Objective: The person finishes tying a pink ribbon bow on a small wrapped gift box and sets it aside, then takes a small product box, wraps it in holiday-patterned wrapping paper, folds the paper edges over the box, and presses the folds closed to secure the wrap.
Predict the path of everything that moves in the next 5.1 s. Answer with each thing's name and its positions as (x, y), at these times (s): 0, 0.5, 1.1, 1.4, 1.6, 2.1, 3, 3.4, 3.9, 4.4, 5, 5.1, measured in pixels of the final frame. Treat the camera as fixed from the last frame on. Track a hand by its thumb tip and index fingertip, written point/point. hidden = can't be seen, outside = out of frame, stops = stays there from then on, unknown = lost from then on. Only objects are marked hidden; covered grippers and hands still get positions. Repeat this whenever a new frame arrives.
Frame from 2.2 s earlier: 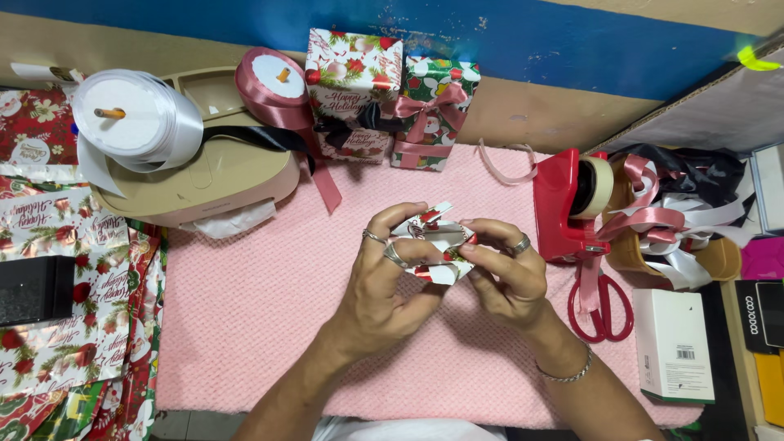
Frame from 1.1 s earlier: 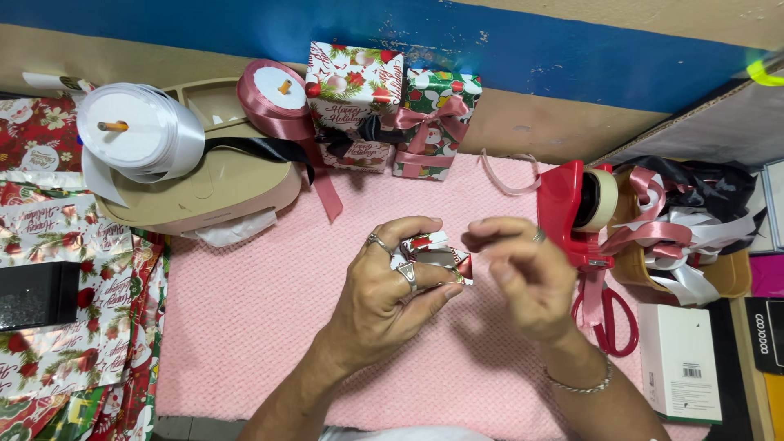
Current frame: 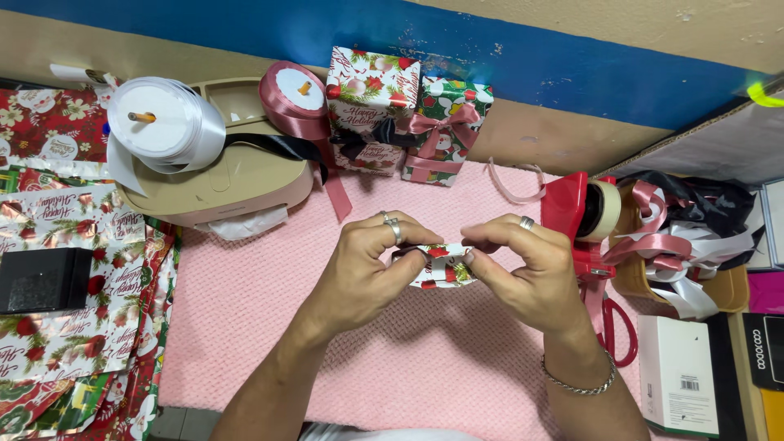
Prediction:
left hand: (417, 253)/(437, 243) (432, 267)/(443, 252) (437, 260)/(446, 244) (422, 304)/(425, 242) (414, 293)/(431, 249) (422, 291)/(439, 268) (432, 289)/(436, 264) (431, 290)/(438, 265) (437, 292)/(437, 259) (443, 295)/(442, 259) (433, 255)/(431, 254) (432, 252)/(430, 251)
right hand: (468, 254)/(468, 234) (467, 254)/(464, 236) (459, 261)/(459, 242) (459, 264)/(463, 251) (463, 279)/(459, 262) (490, 303)/(473, 256) (466, 275)/(474, 257) (458, 278)/(464, 260) (461, 269)/(464, 264) (456, 264)/(458, 261) (465, 252)/(459, 249) (462, 246)/(457, 243)

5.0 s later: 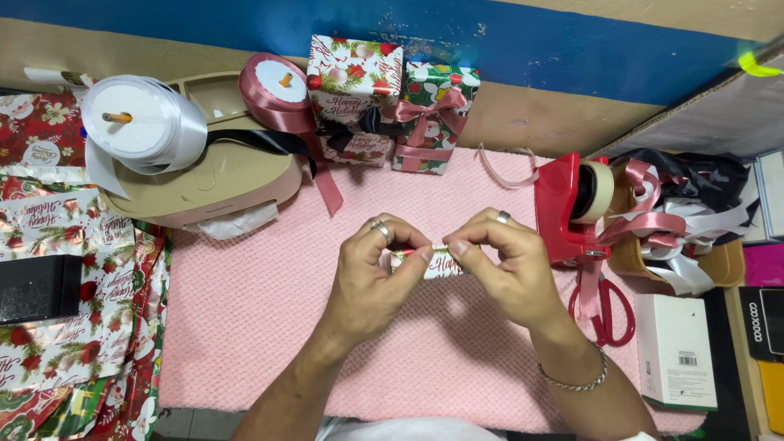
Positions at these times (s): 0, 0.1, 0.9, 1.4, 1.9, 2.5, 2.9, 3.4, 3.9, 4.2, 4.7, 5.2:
small box in holiday wrapping paper: (436, 262) (434, 259) (427, 269) (420, 270) (422, 273) (417, 253) (425, 258) (417, 255) (413, 255) (414, 252) (416, 256) (423, 260)
piece of clear tape: hidden hidden hidden hidden hidden hidden hidden hidden (575, 226) (576, 227) (571, 234) (525, 253)
left hand: (425, 252)/(423, 251) (424, 249)/(422, 248) (421, 245)/(404, 243) (429, 267)/(423, 249) (413, 297)/(410, 278) (394, 282)/(406, 260) (403, 286)/(413, 264) (396, 283)/(407, 263) (393, 281)/(402, 262) (393, 280)/(403, 262) (394, 283)/(404, 264) (403, 292)/(414, 266)
right hand: (457, 247)/(452, 244) (454, 241)/(449, 239) (422, 290)/(442, 261) (440, 280)/(439, 248) (453, 293)/(441, 273) (573, 236)/(572, 231) (586, 218)/(583, 219) (588, 222)/(594, 217) (591, 227)/(594, 231) (584, 233)/(575, 238) (585, 243)/(578, 246) (573, 261)/(569, 263)

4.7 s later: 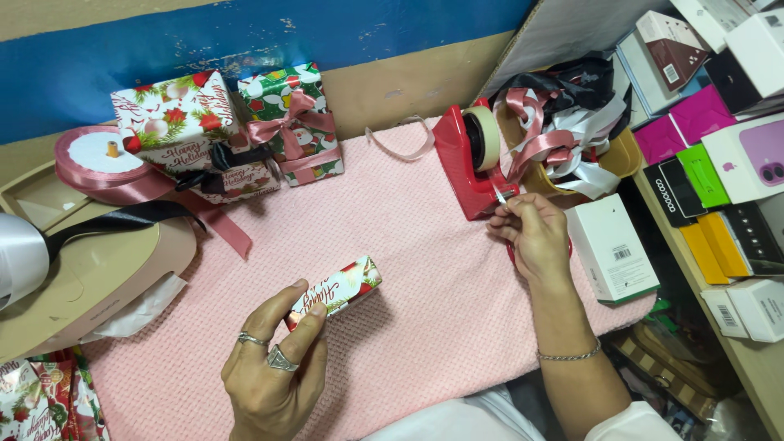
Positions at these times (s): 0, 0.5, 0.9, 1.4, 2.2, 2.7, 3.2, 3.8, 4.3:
small box in holiday wrapping paper: (333, 292) (338, 295) (351, 300) (340, 306) (349, 303) (343, 300) (348, 305) (386, 290) (351, 287)
piece of clear tape: (500, 197) (450, 241) (382, 300) (351, 311) hidden hidden hidden hidden hidden
left hand: (322, 325)/(319, 307) (331, 333)/(327, 308) (343, 337)/(337, 312) (346, 336)/(342, 310) (347, 339)/(340, 317) (343, 333)/(335, 309) (356, 344)/(307, 289) (325, 325)/(267, 281) (352, 308)/(331, 258)
right hand: (515, 202)/(509, 206) (507, 225)/(505, 227) (401, 324)/(406, 321) (362, 317)/(373, 309) (367, 306)/(411, 285) (371, 310)/(371, 275) (369, 323)/(334, 285) (436, 304)/(442, 268) (398, 299)/(397, 233)

